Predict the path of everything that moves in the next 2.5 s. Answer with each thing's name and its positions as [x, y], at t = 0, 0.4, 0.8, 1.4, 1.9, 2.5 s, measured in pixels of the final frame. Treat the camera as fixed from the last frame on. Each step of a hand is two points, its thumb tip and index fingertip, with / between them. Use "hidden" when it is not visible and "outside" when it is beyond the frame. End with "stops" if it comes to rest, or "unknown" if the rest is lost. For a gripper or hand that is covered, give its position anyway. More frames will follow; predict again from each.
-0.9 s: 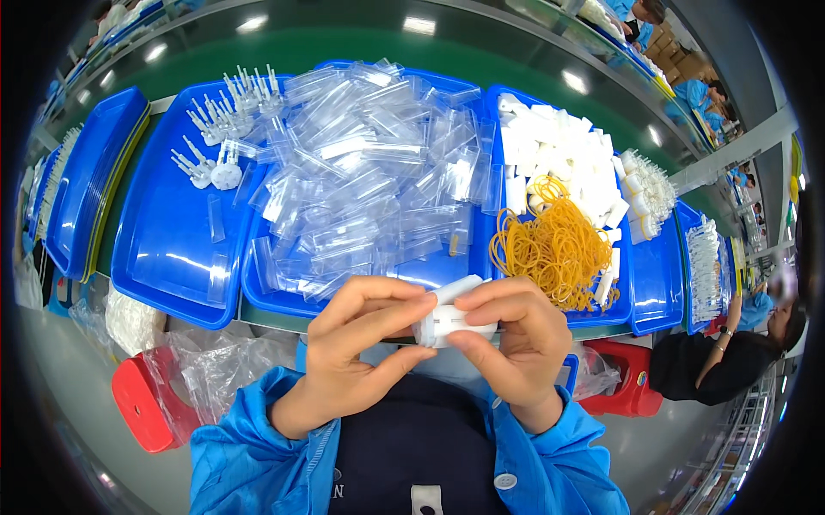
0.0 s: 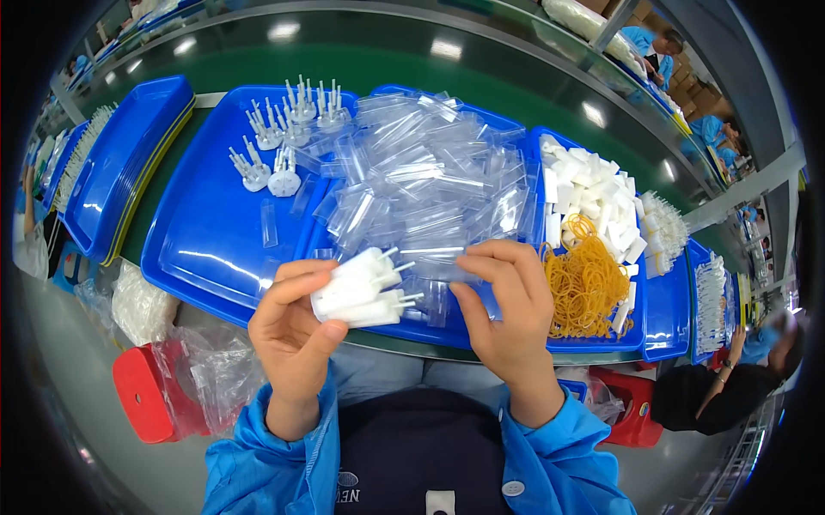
white pronged plastic part with foam blocks: [361, 291] [412, 313] [460, 324] [464, 322] [464, 326] [495, 324]
clear plastic sleeve: [445, 270] [527, 308] [545, 327] [529, 335] [522, 335] [537, 302]
left hand: [346, 326]/[324, 276] [401, 347]/[387, 300] [444, 353]/[446, 314] [451, 354]/[451, 315] [455, 359]/[467, 332] [466, 352]/[477, 318]
right hand: [462, 287]/[466, 261] [531, 322]/[538, 292] [555, 332]/[564, 310] [531, 341]/[546, 319] [525, 344]/[544, 324] [467, 346]/[561, 271]

